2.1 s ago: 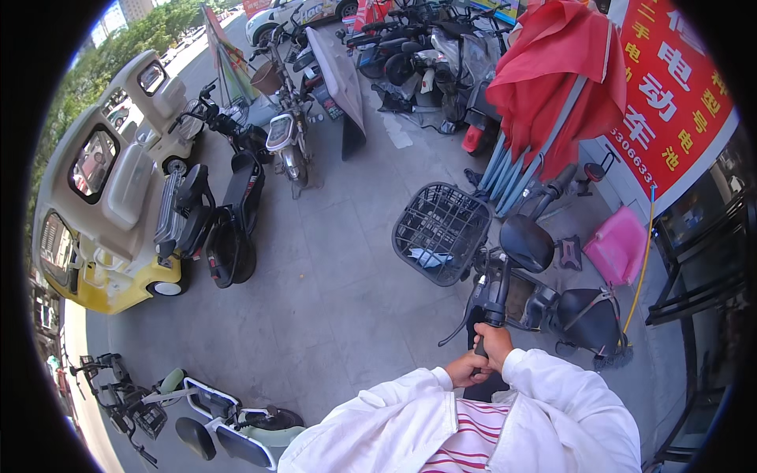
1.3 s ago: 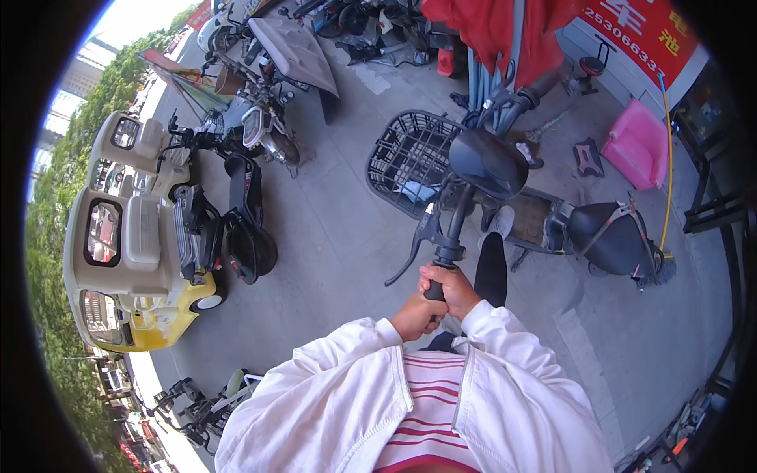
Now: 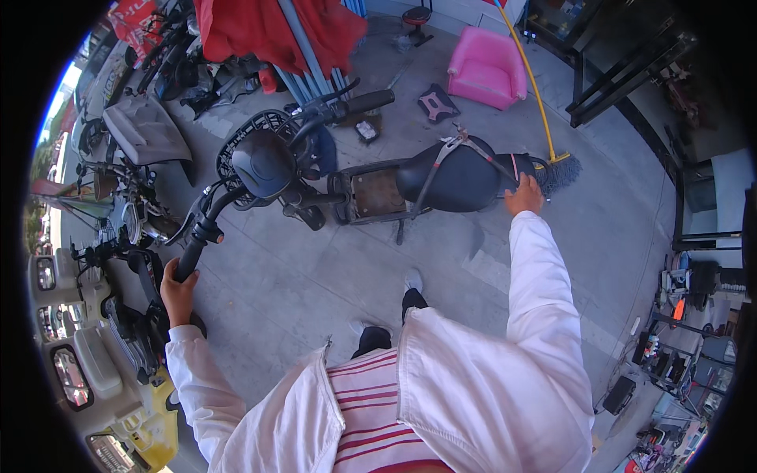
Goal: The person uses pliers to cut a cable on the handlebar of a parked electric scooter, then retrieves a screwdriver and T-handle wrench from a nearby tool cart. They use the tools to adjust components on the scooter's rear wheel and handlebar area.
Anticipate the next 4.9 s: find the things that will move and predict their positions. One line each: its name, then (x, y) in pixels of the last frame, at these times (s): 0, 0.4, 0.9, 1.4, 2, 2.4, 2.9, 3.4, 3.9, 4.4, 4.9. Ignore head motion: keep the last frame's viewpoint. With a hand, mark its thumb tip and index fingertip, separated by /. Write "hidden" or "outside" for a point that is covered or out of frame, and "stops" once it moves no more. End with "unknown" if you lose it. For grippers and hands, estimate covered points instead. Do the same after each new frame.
long-handled pliers: (457, 151) (466, 154) (356, 193) (218, 272) (214, 287) (215, 282) (227, 262) (222, 261) (221, 269) (235, 273) (238, 260)
left hand: (195, 273)/(181, 260) (202, 264)/(178, 256) (322, 285)/(337, 274) (256, 309)/(273, 316) (255, 307)/(273, 311) (250, 301)/(268, 298) (264, 280)/(278, 278) (258, 282)/(276, 277) (218, 273)/(254, 264) (230, 274)/(255, 271) (234, 276)/(257, 269)
right hand: (510, 189)/(526, 175) (502, 185)/(510, 192) (437, 244)/(452, 245) (231, 307)/(246, 294) (227, 333)/(236, 326) (233, 336)/(245, 329) (238, 315)/(253, 307) (248, 315)/(258, 304) (258, 321)/(269, 306) (235, 308)/(248, 305) (246, 302)/(247, 291)

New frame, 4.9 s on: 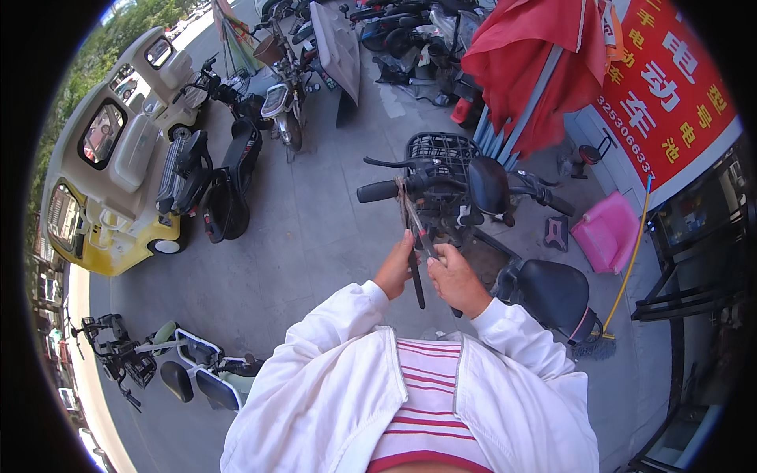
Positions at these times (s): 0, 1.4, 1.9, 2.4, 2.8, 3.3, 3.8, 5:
long-handled pliers: (415, 225) (413, 224) (409, 227) (404, 227) (406, 236) (416, 239) (415, 225) (414, 197)
black rubber handlebar grip: (377, 192) (377, 192) (377, 192) (377, 192) (377, 192) (388, 199) (394, 199) (391, 179)
left hand: (408, 232)/(417, 242) (411, 229)/(428, 236) (430, 242)/(425, 245) (419, 236)/(411, 248) (400, 225)/(374, 213) (381, 208)/(381, 201) (387, 214)/(385, 212) (384, 191)/(380, 188)
right hand: (430, 259)/(427, 252) (431, 268)/(432, 252) (417, 278)/(412, 286) (407, 288)/(404, 281) (411, 284)/(418, 287) (413, 283)/(419, 289) (415, 283)/(432, 299) (415, 246)/(432, 271)

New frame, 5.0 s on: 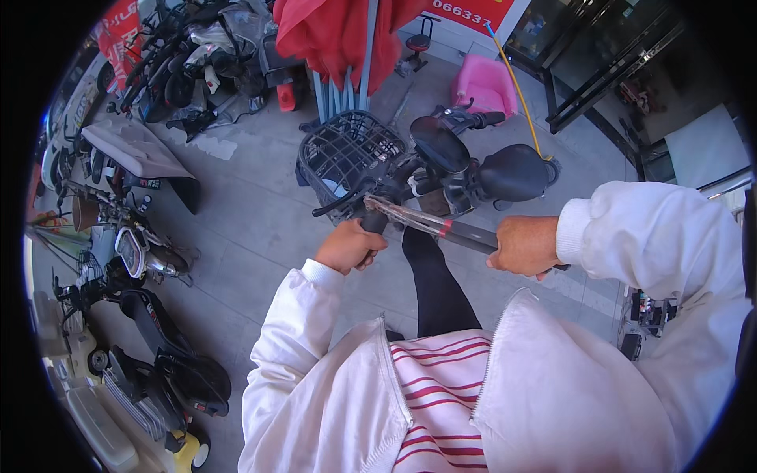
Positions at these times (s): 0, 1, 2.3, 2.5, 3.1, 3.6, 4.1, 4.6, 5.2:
long-handled pliers: (428, 225) (416, 246) (433, 252) (449, 251) (362, 259) (449, 256) (403, 264) (428, 261) (425, 266)
black rubber handlebar grip: (373, 225) (369, 227) (382, 257) (396, 262) (364, 248) (397, 273) (379, 263) (379, 256) (384, 269)
black electric scooter with wire basket: (426, 175) (430, 177) (425, 186) (436, 186) (424, 183) (432, 188) (432, 189) (433, 184) (431, 193)
left hand: (381, 243)/(371, 243) (369, 249)/(359, 235) (392, 275)/(382, 264) (409, 279)/(404, 266) (361, 269)/(350, 252) (409, 286)/(401, 277) (380, 282)/(368, 266) (385, 280)/(375, 265) (390, 289)/(377, 277)
right hand: (490, 268)/(515, 271) (455, 289)/(460, 287) (488, 286)/(502, 283) (511, 281)/(541, 284) (372, 281)/(376, 281) (506, 274)/(535, 278) (423, 292)/(426, 288) (476, 298)/(480, 294) (462, 295)/(465, 289)

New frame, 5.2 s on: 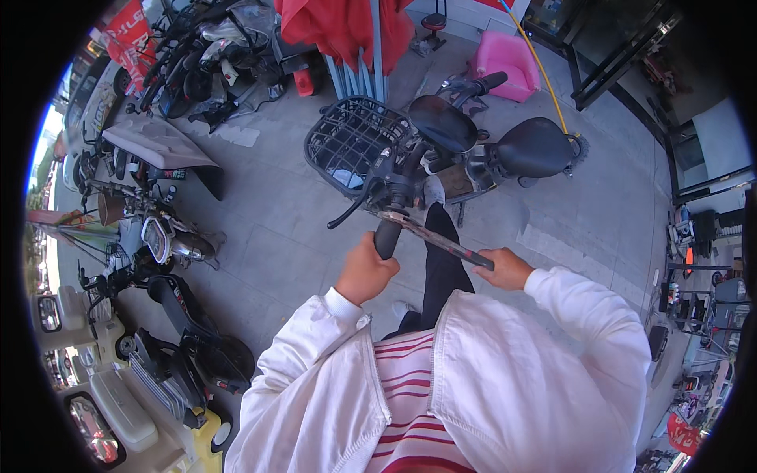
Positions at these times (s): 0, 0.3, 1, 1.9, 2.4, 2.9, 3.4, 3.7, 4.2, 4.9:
long-handled pliers: (433, 238) (387, 239) (449, 238) (451, 239) (398, 244) (420, 239) (452, 238) (427, 247) (450, 244) (397, 249)
black rubber handlebar grip: (386, 239) (368, 233) (397, 244) (399, 253) (385, 243) (390, 228) (400, 257) (398, 243) (394, 253) (386, 247)
black electric scooter with wire basket: (440, 163) (442, 162) (440, 169) (441, 172) (451, 168) (439, 166) (425, 172) (440, 160) (449, 162) (446, 163)
left hand: (391, 259)/(380, 247) (367, 255)/(357, 235) (405, 268)/(394, 256) (409, 272)/(405, 262) (385, 272)/(371, 257) (406, 244)/(390, 245) (411, 250)/(414, 253) (409, 256)/(396, 252) (411, 256)/(408, 252) (398, 262)/(380, 252)
right hand: (472, 268)/(476, 262) (397, 262)/(402, 259) (501, 270)/(506, 262) (522, 267)/(546, 260) (403, 264)/(405, 257) (429, 276)/(430, 273) (523, 273)/(547, 266) (440, 270)/(443, 265) (509, 274)/(514, 266) (402, 267)/(408, 264)

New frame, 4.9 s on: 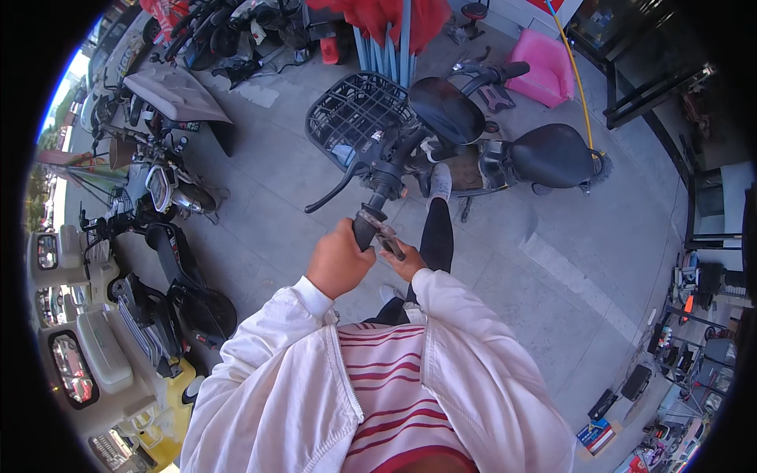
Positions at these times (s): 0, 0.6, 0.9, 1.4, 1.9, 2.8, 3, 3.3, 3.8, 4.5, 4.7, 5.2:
long-handled pliers: (386, 235) (439, 250) (428, 251) (432, 251) (457, 251) (521, 271) (543, 252) (539, 241) (494, 248) (424, 269) (355, 256) (322, 129)
black rubber handlebar grip: (363, 233) (377, 265) (377, 252) (373, 249) (379, 263) (383, 281) (376, 257) (370, 271) (393, 278) (280, 338) (234, 350) (216, 315)
black electric scooter with wire basket: (444, 151) (425, 159) (432, 156) (431, 159) (425, 161) (426, 175) (427, 179) (430, 184) (441, 174) (462, 157) stops
left hand: (372, 252)/(356, 237) (393, 264)/(401, 262) (395, 265)/(383, 257) (393, 268)/(385, 257) (403, 271)/(402, 267) (397, 279)/(404, 273) (390, 270)/(384, 263) (386, 273)/(390, 264) (405, 290)/(396, 284) (277, 325)/(293, 325) (228, 336)/(245, 337) (211, 305)/(226, 312)
right hand: (388, 255)/(395, 252) (525, 295)/(548, 289) (453, 275)/(458, 268) (466, 285)/(474, 279) (516, 285)/(518, 278) (585, 301)/(588, 297) (587, 313)/(594, 314) (552, 307)/(553, 309) (520, 296)/(521, 299) (453, 311)/(459, 313) (382, 299)/(384, 306) (309, 161)/(304, 173)

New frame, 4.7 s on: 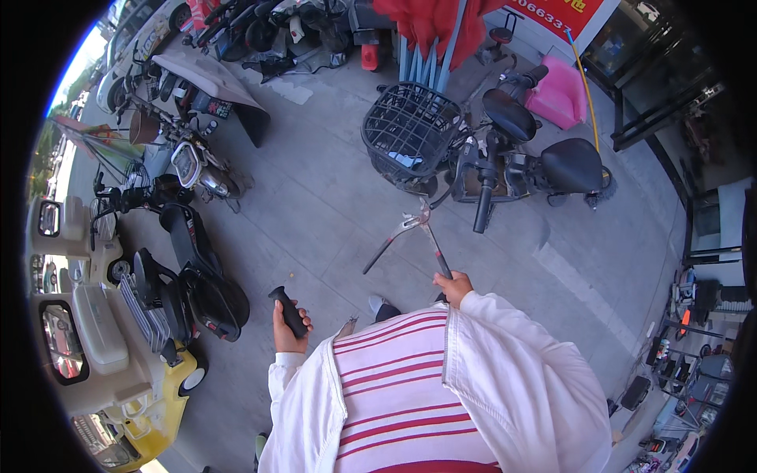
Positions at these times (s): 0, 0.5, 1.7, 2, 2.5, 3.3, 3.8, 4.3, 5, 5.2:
long-handled pliers: (416, 231) (402, 113) (426, 111) (426, 111) (426, 111) (426, 111) (426, 111) hidden hidden hidden
black rubber handlebar grip: (289, 312) (259, 280) (373, 107) (375, 112) (377, 109) hidden hidden hidden hidden hidden
left hand: (276, 301)/(294, 304) (250, 272)/(264, 282) (372, 122)/(381, 111) (371, 123)/(380, 111) (372, 152)/(380, 146) (419, 220)/(421, 219) (478, 255)/(477, 253) (600, 273)/(597, 270) (663, 218)/(661, 217) (677, 208)/(675, 207)
right hand: (436, 274)/(437, 281) (383, 140)/(377, 149) (358, 250)/(354, 256) (346, 250)/(344, 256) (350, 305)/(347, 308) (445, 339)/(442, 335) (507, 383)/(502, 384) (526, 398)/(523, 399) (644, 320)/(640, 324) (650, 309)/(647, 313)

